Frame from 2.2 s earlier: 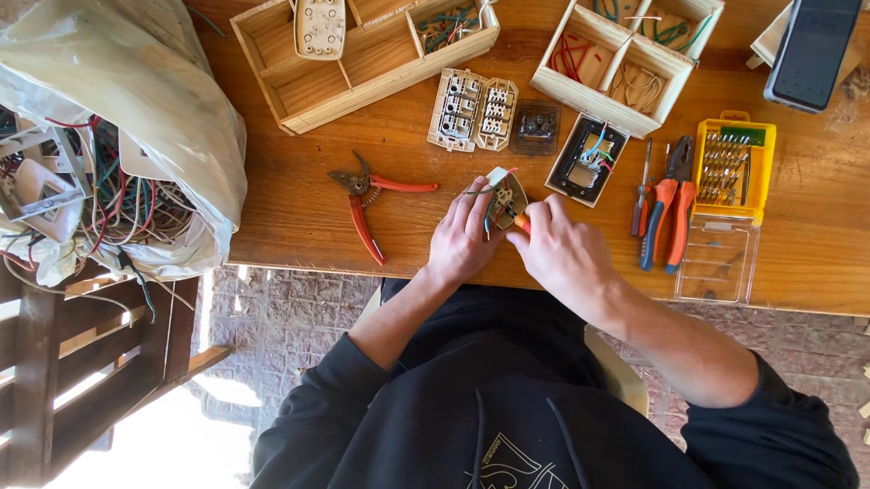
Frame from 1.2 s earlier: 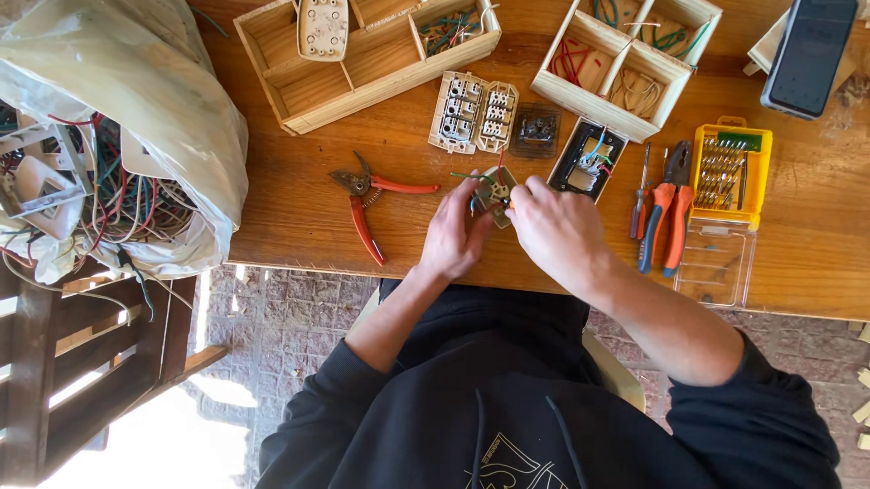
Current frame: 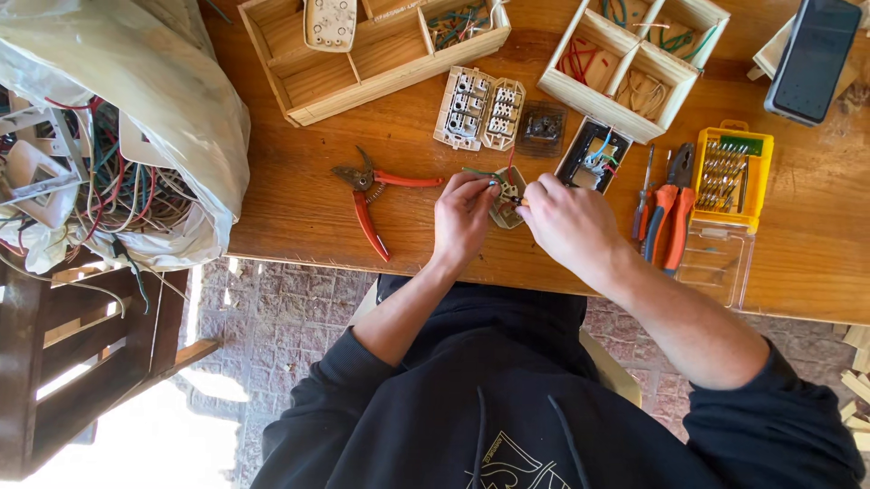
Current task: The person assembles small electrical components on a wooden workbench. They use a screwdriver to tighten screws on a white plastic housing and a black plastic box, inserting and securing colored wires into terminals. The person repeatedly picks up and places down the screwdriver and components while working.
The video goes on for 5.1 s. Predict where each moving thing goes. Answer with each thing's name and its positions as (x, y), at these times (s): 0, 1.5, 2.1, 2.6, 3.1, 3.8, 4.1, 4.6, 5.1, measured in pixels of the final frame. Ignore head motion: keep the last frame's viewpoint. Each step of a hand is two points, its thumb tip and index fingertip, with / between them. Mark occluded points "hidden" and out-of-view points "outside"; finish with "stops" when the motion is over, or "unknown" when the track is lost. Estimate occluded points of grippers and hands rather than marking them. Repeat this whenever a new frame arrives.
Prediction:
white plastic housing with wires: (507, 198) (532, 207) (528, 202) (530, 201) (527, 200) (513, 191) (526, 203) stops
red and yellow screwdriver: (523, 202) (542, 232) (548, 227) (558, 251) (558, 240) (551, 208) (559, 189) (548, 205) (547, 206)
left hand: (497, 186)/(496, 181) (524, 213)/(528, 203) (516, 207)/(519, 197) (521, 206)/(523, 198) (518, 206)/(520, 197) (492, 185)/(491, 177) (509, 194)/(508, 188) stops
right hand: (527, 211)/(538, 205) (541, 246)/(542, 230) (531, 231)/(542, 217) (534, 216)/(541, 245) (541, 210)/(544, 207) (633, 202)/(599, 192) (613, 175)/(575, 176) (555, 212)/(544, 200) (553, 211)/(549, 202)

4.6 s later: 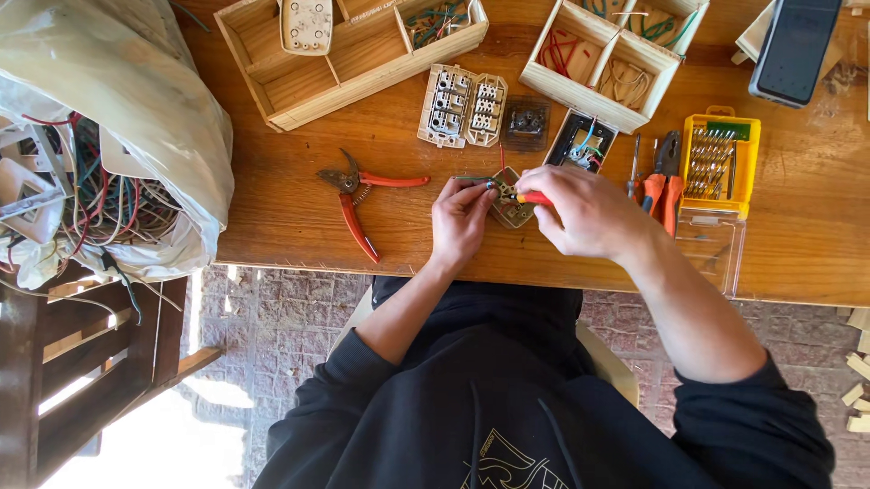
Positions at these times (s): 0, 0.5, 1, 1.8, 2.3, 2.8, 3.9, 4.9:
right hand: (538, 205)/(525, 193) (536, 204)/(531, 195) (531, 200)/(537, 178) (525, 196)/(535, 184) (521, 197)/(544, 187) (539, 209)/(556, 198) (527, 209)/(553, 201) (514, 204)/(539, 217)

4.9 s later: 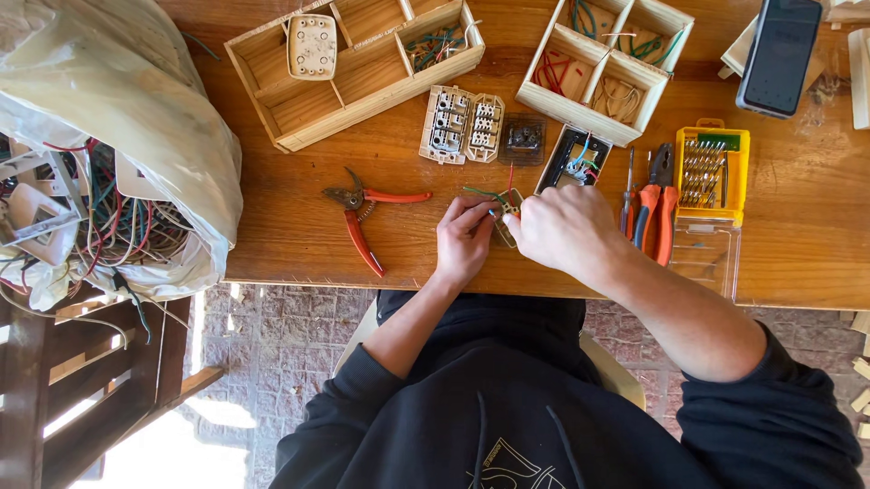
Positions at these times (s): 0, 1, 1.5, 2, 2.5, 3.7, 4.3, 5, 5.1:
white plastic housing with wires: (508, 217) (500, 221) (491, 218) (492, 218) (394, 163) stops
red and yellow screwdriver: hidden (574, 193) (552, 224) (561, 226) (545, 169) (579, 210) (561, 222) (528, 216) (519, 214)
small black plastic box: (523, 140) (523, 140) (523, 140) (523, 140) (527, 138) (500, 211) (500, 219) (480, 207) (481, 206)
left hand: (495, 211)/(499, 203) (486, 210)/(484, 202) (462, 218)/(468, 187) (495, 250)/(454, 182) (406, 197)/(343, 138) (504, 226)/(497, 193) (492, 227)/(490, 192) (481, 216)/(457, 192) (450, 209)/(440, 192)
right hand: (516, 217)/(540, 229) (575, 204)/(579, 215) (548, 237)/(543, 235) (543, 237)/(547, 233) (536, 170)/(534, 150) (554, 199)/(559, 191) (552, 225)/(552, 212) (521, 223)/(521, 210) (512, 221)/(513, 208)

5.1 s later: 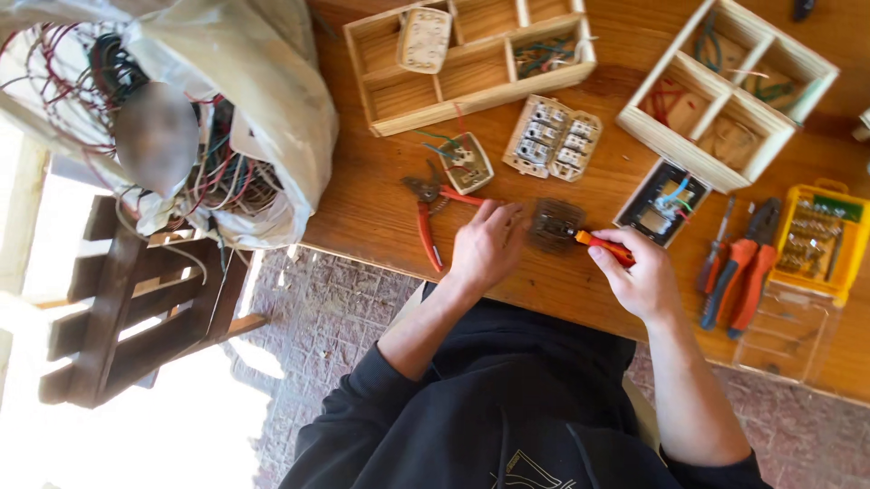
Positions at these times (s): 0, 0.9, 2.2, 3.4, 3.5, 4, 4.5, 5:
red and yellow screwdriver: (598, 244) (581, 247) (620, 276) (614, 258) (614, 258) (615, 262) (617, 263) (623, 264)
small black plastic box: (556, 225) (556, 225) (556, 225) (563, 238) (566, 239) (575, 241) (576, 240) (587, 233)
left hand: (528, 224)/(522, 205) (469, 172)/(477, 164) (595, 266)/(602, 262) (562, 253)/(565, 228) (565, 254)/(573, 232) (572, 254)/(579, 232) (575, 251)/(576, 229) (584, 244)/(589, 218)
right hand: (589, 249)/(593, 236) (568, 251)/(570, 238) (629, 278)/(628, 266) (617, 264)/(620, 250) (616, 263)/(619, 250) (620, 265)/(621, 255) (625, 267)/(631, 256) (671, 247)/(671, 248)

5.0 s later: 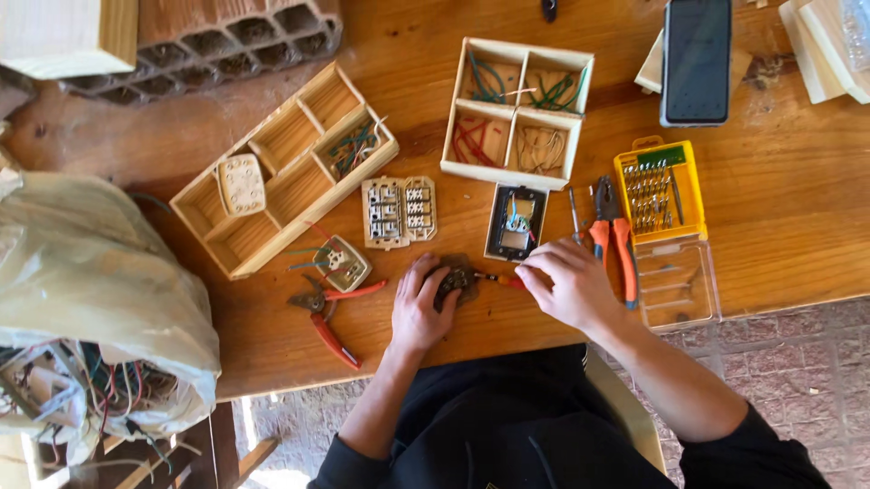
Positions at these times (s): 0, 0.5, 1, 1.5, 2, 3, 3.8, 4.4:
small black plastic box: (454, 281) (455, 275) (453, 274) (456, 277) (440, 296) stops
short green wire: (580, 86) (573, 103) (563, 126) (550, 155) (484, 294) (475, 326) (490, 333) (485, 331)
left hand: (458, 290)/(447, 269) (458, 284)/(449, 264) (457, 282)/(447, 264) (446, 288)/(436, 264) (464, 326)/(464, 319) (471, 346)/(482, 352) (462, 333)/(473, 343) (475, 344)/(484, 355)
right hand: (520, 268)/(522, 268) (566, 104)/(552, 100) (571, 105)/(573, 101) (543, 165)/(542, 168) (473, 298)/(471, 289) (468, 328)/(461, 322) (480, 339)/(482, 334) (476, 340)/(473, 332)

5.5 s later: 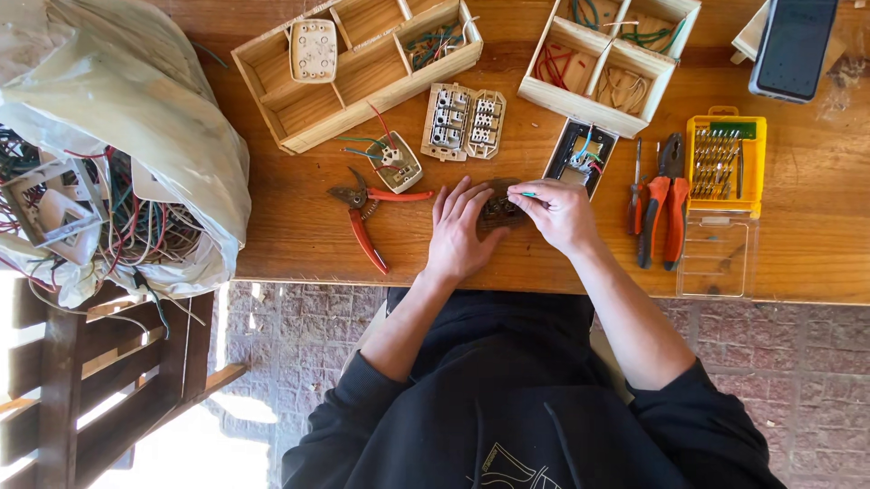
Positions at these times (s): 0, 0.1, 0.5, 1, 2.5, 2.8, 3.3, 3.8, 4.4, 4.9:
red and yellow screwdriver: hidden hidden hidden hidden hidden hidden hidden hidden (562, 221) (541, 216)
short green wire: (527, 196) (524, 194) (522, 190) (521, 185) (503, 198) (503, 198) hidden hidden hidden (500, 209)
left hand: (507, 234)/(491, 190) (505, 233)/(491, 192) (503, 231)/(492, 192) (495, 222)/(492, 193) (499, 225)/(492, 197) (498, 225)/(492, 196) (500, 225)/(492, 197) (499, 218)/(497, 195) (504, 210)/(506, 205) (499, 209)/(503, 205)
right hand: (511, 195)/(508, 191) (510, 196)/(506, 192) (502, 197)/(500, 195) (512, 192)/(499, 180) (505, 190)/(507, 186) (503, 192)/(504, 188) (500, 199)/(499, 195) (513, 213)/(516, 187) (559, 223)/(561, 212) (547, 219)/(544, 211)

